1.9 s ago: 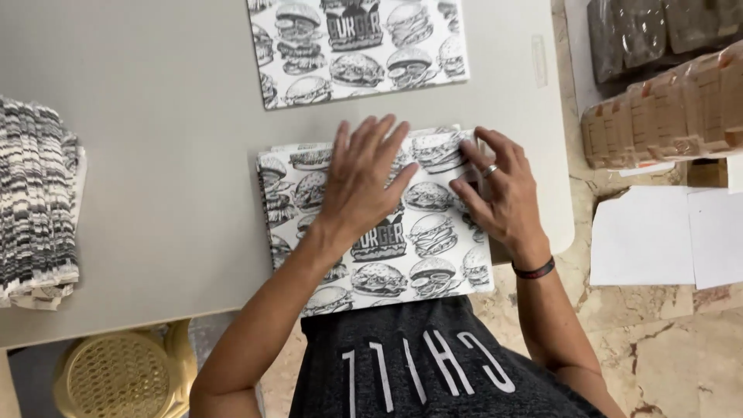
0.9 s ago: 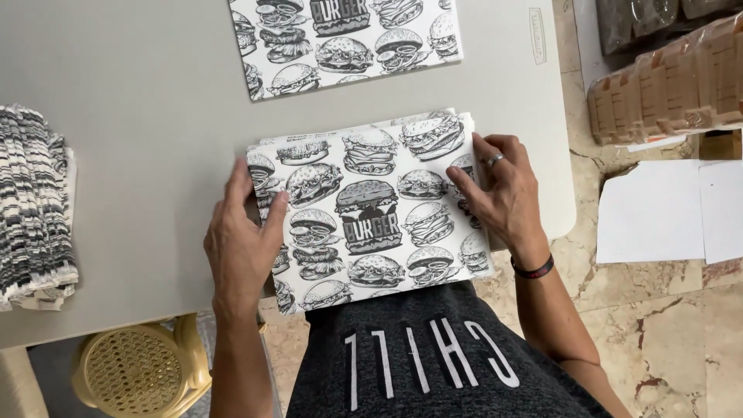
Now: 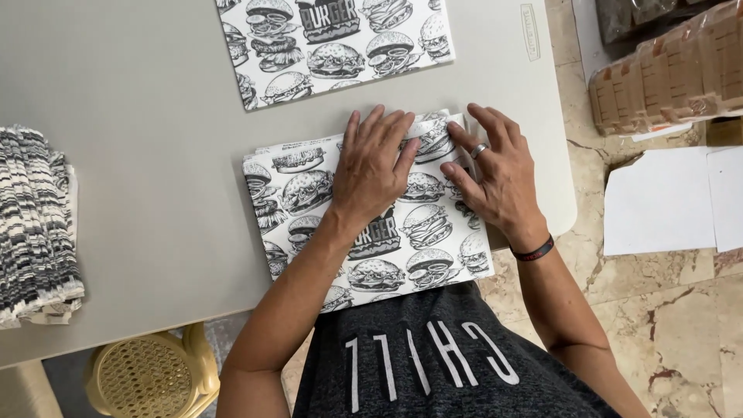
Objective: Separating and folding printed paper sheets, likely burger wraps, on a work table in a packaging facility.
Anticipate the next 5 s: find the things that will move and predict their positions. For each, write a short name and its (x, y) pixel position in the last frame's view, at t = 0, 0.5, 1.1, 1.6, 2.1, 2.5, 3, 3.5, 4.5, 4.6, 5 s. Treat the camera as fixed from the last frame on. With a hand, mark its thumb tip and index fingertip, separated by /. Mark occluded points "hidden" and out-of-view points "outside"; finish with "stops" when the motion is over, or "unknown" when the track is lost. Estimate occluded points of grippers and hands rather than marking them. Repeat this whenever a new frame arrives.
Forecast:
left hand: (420, 146)/(413, 119) (411, 141)/(399, 166) (404, 138)/(398, 166) (412, 153)/(403, 123) (410, 150)/(403, 165) (420, 158)/(404, 162) (414, 145)/(400, 170) (404, 142)/(395, 135) (414, 141)/(400, 167) (415, 145)/(399, 164) (416, 154)/(410, 146)
right hand: (442, 167)/(447, 129) (472, 160)/(449, 128) (490, 145)/(451, 123) (495, 155)/(456, 118) (491, 148)/(452, 122) (476, 152)/(440, 131) (484, 148)/(450, 125) (496, 148)/(452, 125) (484, 145)/(448, 131) (478, 148)/(443, 132) (500, 149)/(461, 119)

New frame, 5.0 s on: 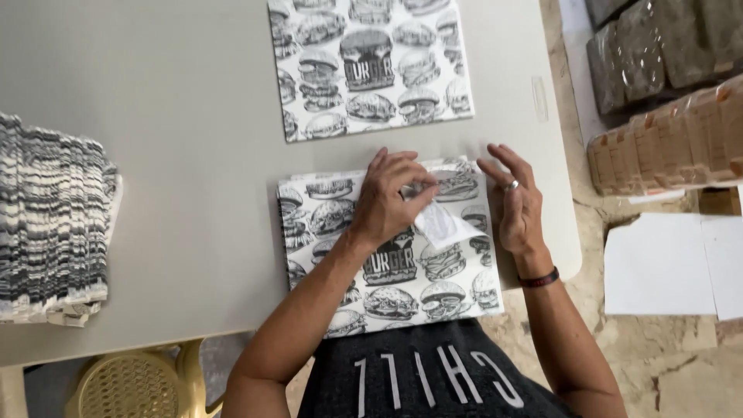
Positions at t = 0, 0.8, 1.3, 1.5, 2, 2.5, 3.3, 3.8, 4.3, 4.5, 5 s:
left hand: (436, 193)/(431, 186) (435, 189)/(423, 194) (434, 183)/(420, 209) (437, 186)/(416, 208) (436, 191)/(421, 207) (442, 191)/(417, 210) (442, 190)/(418, 210) (437, 195)/(416, 215) (431, 191)/(426, 196) (427, 188)/(424, 204) (436, 190)/(418, 210)
right hand: (515, 194)/(479, 166) (506, 198)/(475, 169) (630, 395)/outside unknown

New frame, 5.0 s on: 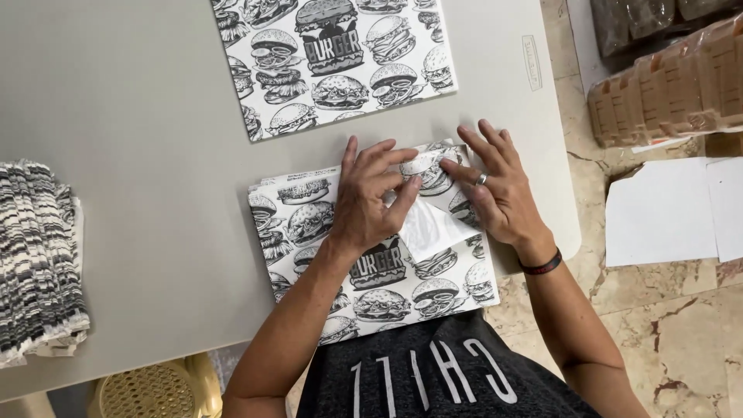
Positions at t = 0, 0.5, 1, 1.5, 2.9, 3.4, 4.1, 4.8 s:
left hand: (420, 180)/(403, 202) (407, 174)/(402, 197) (419, 181)/(404, 163) (419, 174)/(403, 200) (417, 175)/(398, 196) (415, 173)/(399, 197) (412, 172)/(403, 164) (414, 172)/(402, 172)
right hand: (474, 191)/(441, 163) (488, 178)/(455, 155) (501, 187)/(461, 155) (481, 189)/(447, 162) (486, 195)/(450, 162) (492, 182)/(457, 160) (501, 183)/(461, 156) (498, 185)/(460, 155)

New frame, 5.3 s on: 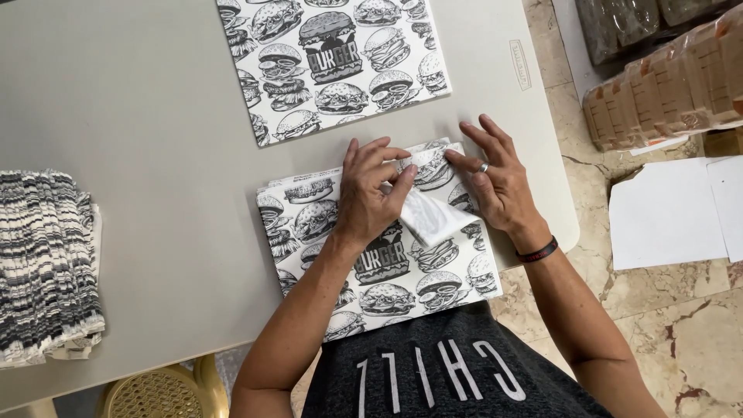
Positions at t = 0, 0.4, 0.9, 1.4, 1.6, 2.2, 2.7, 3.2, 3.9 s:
left hand: (417, 168)/(400, 192) (410, 164)/(399, 190) (415, 166)/(400, 175) (415, 166)/(401, 189) (412, 164)/(401, 177) (414, 167)/(396, 193) (414, 165)/(400, 190) (408, 160)/(400, 174) (410, 165)/(397, 181)
right hand: (477, 176)/(445, 153) (484, 169)/(453, 147) (489, 180)/(457, 137) (478, 178)/(445, 151) (487, 179)/(451, 146) (477, 181)/(443, 154) (482, 170)/(452, 149) (497, 173)/(458, 145) (483, 177)/(451, 149)

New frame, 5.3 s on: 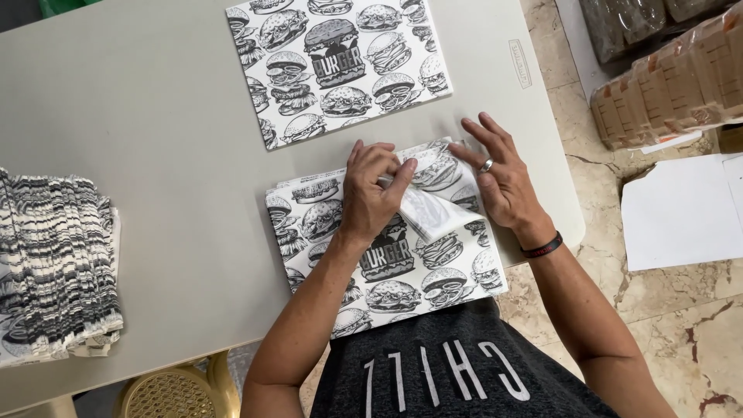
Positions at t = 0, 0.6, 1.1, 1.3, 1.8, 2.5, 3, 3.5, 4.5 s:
right hand: (483, 176)/(450, 148) (476, 172)/(447, 153) (488, 166)/(455, 149) (482, 170)/(450, 152) (492, 168)/(457, 150) (495, 168)/(458, 146) (477, 178)/(444, 153) (486, 166)/(454, 150) (479, 174)/(446, 155)

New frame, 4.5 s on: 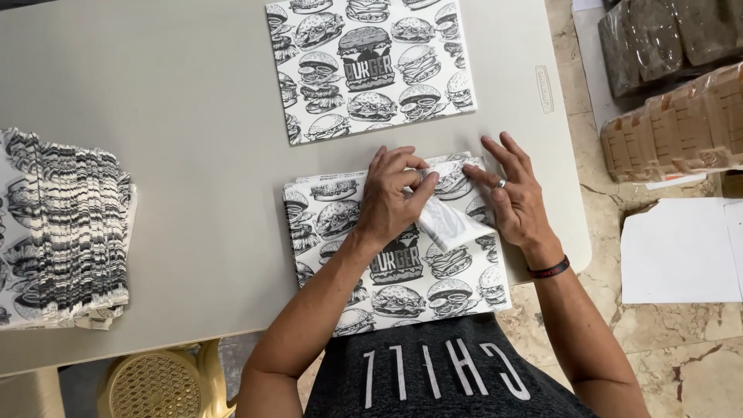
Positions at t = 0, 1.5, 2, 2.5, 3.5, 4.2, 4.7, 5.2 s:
right hand: (499, 190)/(467, 168) (499, 193)/(468, 165) (506, 184)/(474, 164) (513, 186)/(478, 161) (502, 186)/(472, 166) (505, 184)/(474, 164) (514, 186)/(478, 162) (496, 191)/(465, 167)

